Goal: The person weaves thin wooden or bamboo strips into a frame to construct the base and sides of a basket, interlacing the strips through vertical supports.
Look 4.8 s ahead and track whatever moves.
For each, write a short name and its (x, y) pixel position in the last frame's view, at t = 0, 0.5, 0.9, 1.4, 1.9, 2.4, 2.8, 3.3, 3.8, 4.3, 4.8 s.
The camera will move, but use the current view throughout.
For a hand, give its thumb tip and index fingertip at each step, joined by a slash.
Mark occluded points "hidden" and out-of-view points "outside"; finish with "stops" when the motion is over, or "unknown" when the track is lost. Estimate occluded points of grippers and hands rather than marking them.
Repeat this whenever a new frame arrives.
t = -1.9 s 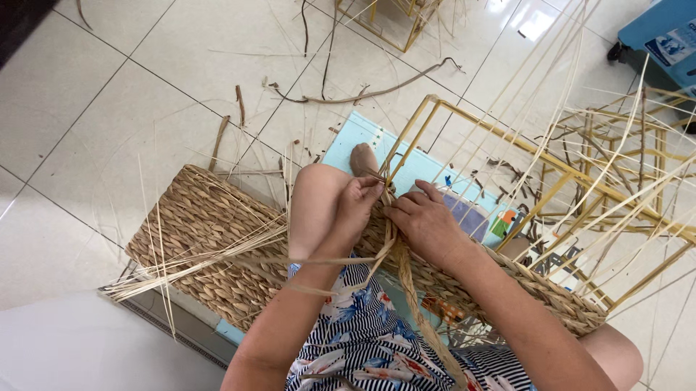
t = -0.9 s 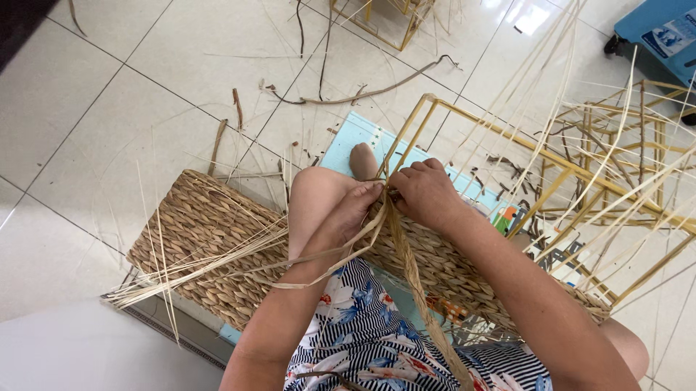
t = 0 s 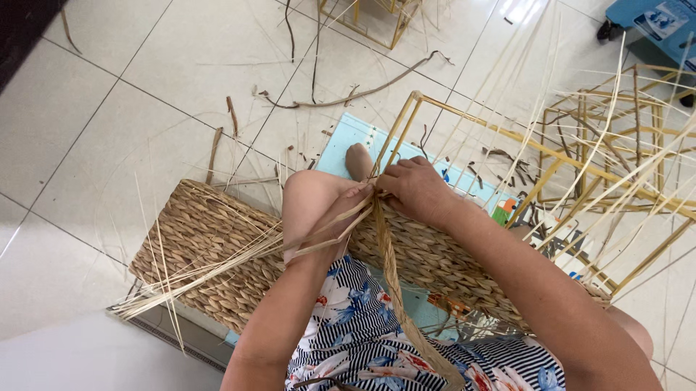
partly woven basket on yellow frame: (502, 244) (499, 246) (494, 250) (498, 252) (500, 252) (502, 254) (499, 248) (507, 254) (500, 252) (491, 253) (494, 247)
bunch of brown weaving strands: (390, 274) (385, 274) (397, 280) (373, 238) (390, 262) (401, 264) (405, 266) (433, 202) (469, 215) (493, 210) (513, 226)
left hand: (367, 191)/(377, 193) (368, 192)/(375, 191) (370, 192)/(369, 183) (385, 196)/(385, 192) (382, 188)/(384, 187) (389, 195)/(390, 192) (396, 187)/(397, 182) (396, 207)/(398, 202) (399, 200)/(398, 193) (402, 195)/(401, 189) (403, 194)/(400, 194)
right hand: (391, 200)/(384, 188) (380, 197)/(380, 191) (387, 225)/(382, 211) (386, 287)/(377, 249) (391, 206)/(388, 193) (460, 208)/(475, 186) (416, 229)/(418, 217) (457, 219)/(452, 194) (415, 195)/(409, 186) (559, 218)/(548, 214) (425, 217)/(428, 207)

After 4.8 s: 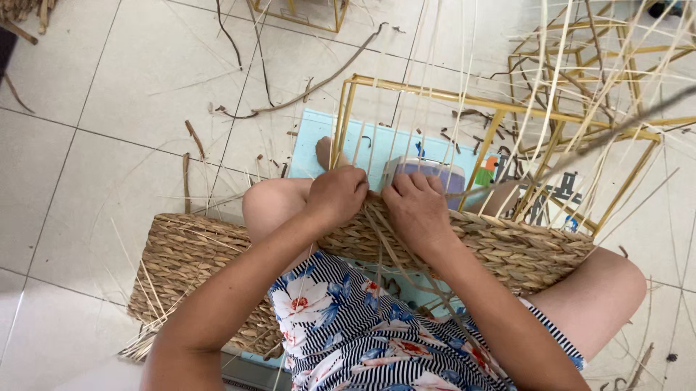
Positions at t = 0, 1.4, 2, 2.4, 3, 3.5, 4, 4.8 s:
bunch of brown weaving strands: (478, 191) (418, 176) (402, 205) (441, 224) (466, 155) (473, 155) (474, 175) (472, 180)
left hand: (366, 187)/(364, 188) (377, 187)/(377, 183) (380, 188)/(376, 183) (384, 197)/(388, 194) (385, 192)/(387, 191) (387, 193)/(383, 188) (387, 201)/(381, 191) (386, 199)/(384, 192)
right hand: (391, 204)/(390, 194) (395, 200)/(390, 191) (412, 207)/(413, 200) (411, 247)/(411, 226) (407, 214)/(405, 190) (398, 216)/(404, 208) (401, 198)/(396, 186) (426, 195)/(410, 205)

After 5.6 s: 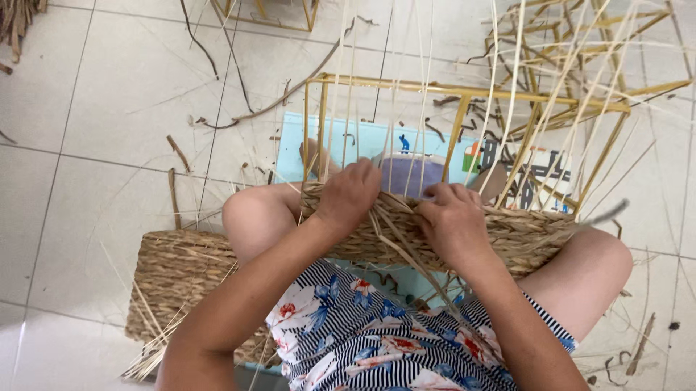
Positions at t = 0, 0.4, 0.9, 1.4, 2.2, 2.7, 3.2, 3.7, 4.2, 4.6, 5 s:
bunch of brown weaving strands: (408, 228) (437, 213) (449, 155) (440, 212) (429, 203) (448, 186) (452, 169) (469, 175) (468, 189) (444, 216) (443, 198)
left hand: (371, 185)/(368, 182) (385, 185)/(386, 181) (387, 193)/(382, 188) (393, 192)/(391, 185) (392, 195)/(400, 187) (400, 196)/(399, 193) (397, 197)/(394, 198) (409, 192)/(407, 190) (407, 203)/(405, 195) (411, 188)/(410, 180) (419, 201)/(422, 192)
right hand: (420, 217)/(422, 209) (405, 222)/(404, 211) (400, 205)/(396, 196) (417, 214)/(402, 213) (422, 233)/(426, 224) (457, 189)/(457, 184) (430, 190)/(415, 199) (446, 220)/(454, 179) (503, 179)/(503, 169) (449, 210)/(456, 204) (443, 201)/(441, 195)

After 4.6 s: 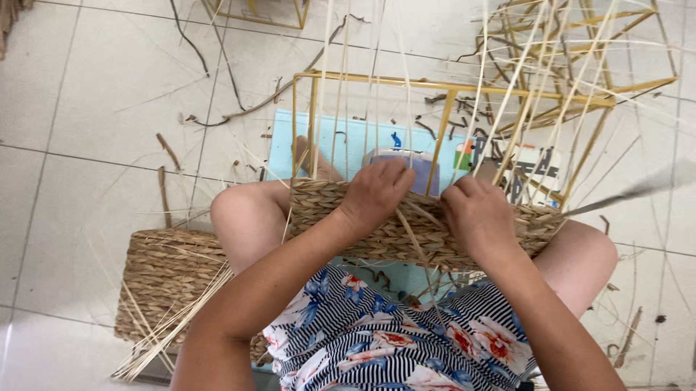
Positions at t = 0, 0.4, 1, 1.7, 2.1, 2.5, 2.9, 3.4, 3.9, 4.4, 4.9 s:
partly woven basket on yellow frame: (430, 201) (428, 200) (431, 201) (422, 191) (419, 209) (434, 203) (439, 209) (407, 193) (419, 193) stops
long curved dried fiber strand: (293, 81) (293, 81) (293, 81) (293, 81) (293, 81) (297, 76) (295, 61) (152, 24) (520, 232) (536, 246) (526, 242)
bunch of brown weaving strands: (435, 212) (434, 194) (449, 205) (437, 193) (456, 213) (448, 208) (439, 202) (429, 196) (429, 201) (429, 208) (425, 206)
left hand: (402, 184)/(401, 176) (410, 197)/(413, 188) (403, 196)/(405, 187) (414, 191)/(416, 189) (199, 63)/(193, 61) (247, 126)/(246, 122) (257, 125)/(257, 121) (162, 95)/(160, 81) (387, 229)/(393, 218) (383, 234)/(377, 236) (407, 195)/(405, 184)
right hand: (440, 206)/(447, 200) (434, 197)/(432, 191) (425, 187)/(419, 189) (432, 203)/(439, 197) (441, 213)/(449, 209) (437, 215)/(441, 214) (438, 223)/(440, 221) (422, 210)/(426, 202) (543, 236)/(529, 237) (669, 282)/(659, 285) (450, 219)/(452, 210)

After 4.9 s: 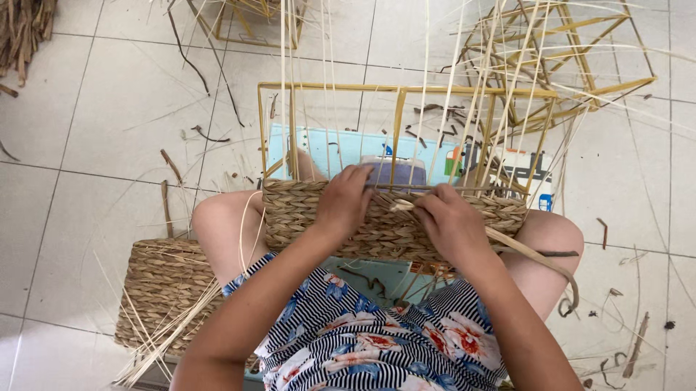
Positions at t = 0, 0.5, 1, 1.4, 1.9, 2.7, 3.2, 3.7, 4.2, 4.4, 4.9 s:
long curved dried fiber strand: (495, 235) (476, 219) (496, 219) (500, 236) (426, 271) (430, 274) (426, 260) (498, 162) (490, 125) (484, 115) (514, 190)
bunch of brown weaving strands: (391, 200) (387, 190) (394, 189) (417, 161) (429, 156) (412, 155) (429, 203) (444, 151) (438, 127) (430, 128) (435, 202)
left hand: (375, 190)/(373, 179) (366, 198)/(366, 193) (368, 182)/(376, 177) (380, 182)/(380, 180) (382, 178)/(379, 176) (383, 188)/(383, 181) (402, 187)/(406, 185) (403, 190)/(401, 187) (407, 182)/(401, 177) (410, 181)/(399, 178) (396, 199)/(398, 191)
right hand: (414, 211)/(416, 203) (372, 187)/(380, 181) (393, 217)/(396, 201) (405, 179)/(406, 175) (398, 197)/(397, 193) (422, 189)/(426, 192) (425, 251)/(428, 231) (417, 207)/(415, 197) (420, 222)/(434, 209) (412, 206)/(418, 195) (403, 179)/(407, 177)

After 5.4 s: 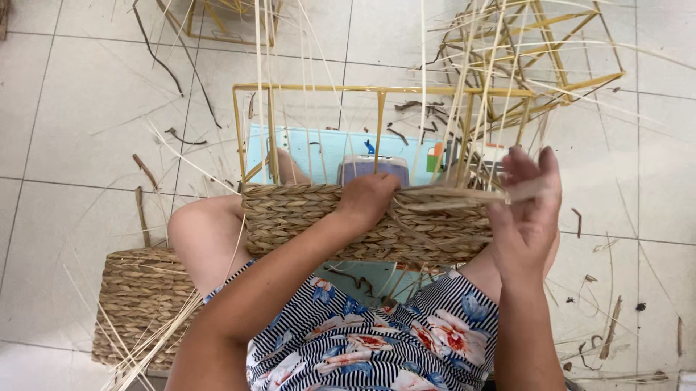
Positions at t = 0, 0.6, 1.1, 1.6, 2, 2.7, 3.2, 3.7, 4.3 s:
partly woven basket on yellow frame: (376, 191) (371, 192) (372, 196) (371, 194) (370, 193) (367, 196) (362, 199) stops
long curved dried fiber strand: (478, 197) (432, 198) (450, 137) (465, 143) (456, 194) (454, 203) (467, 181) (484, 185) (448, 194)
bunch of brown weaving strands: (419, 217) (415, 212) (410, 205) (420, 208) (420, 207) (427, 210) hidden hidden (431, 217)
left hand: (390, 192)/(390, 188) (392, 188)/(394, 184) (403, 191)/(400, 186) (398, 191)/(402, 191) (403, 187)/(398, 186) (405, 191)/(408, 189) (416, 196)/(412, 192) (409, 197)/(409, 189) (414, 196)/(411, 196)
right hand: (482, 199)/(509, 169) (408, 225)/(413, 210) (417, 192)/(417, 180) (434, 191)/(427, 187) (440, 205)/(445, 201) (445, 224)/(457, 199) (467, 187)/(478, 177) (437, 177)/(432, 185) (462, 196)/(465, 179)

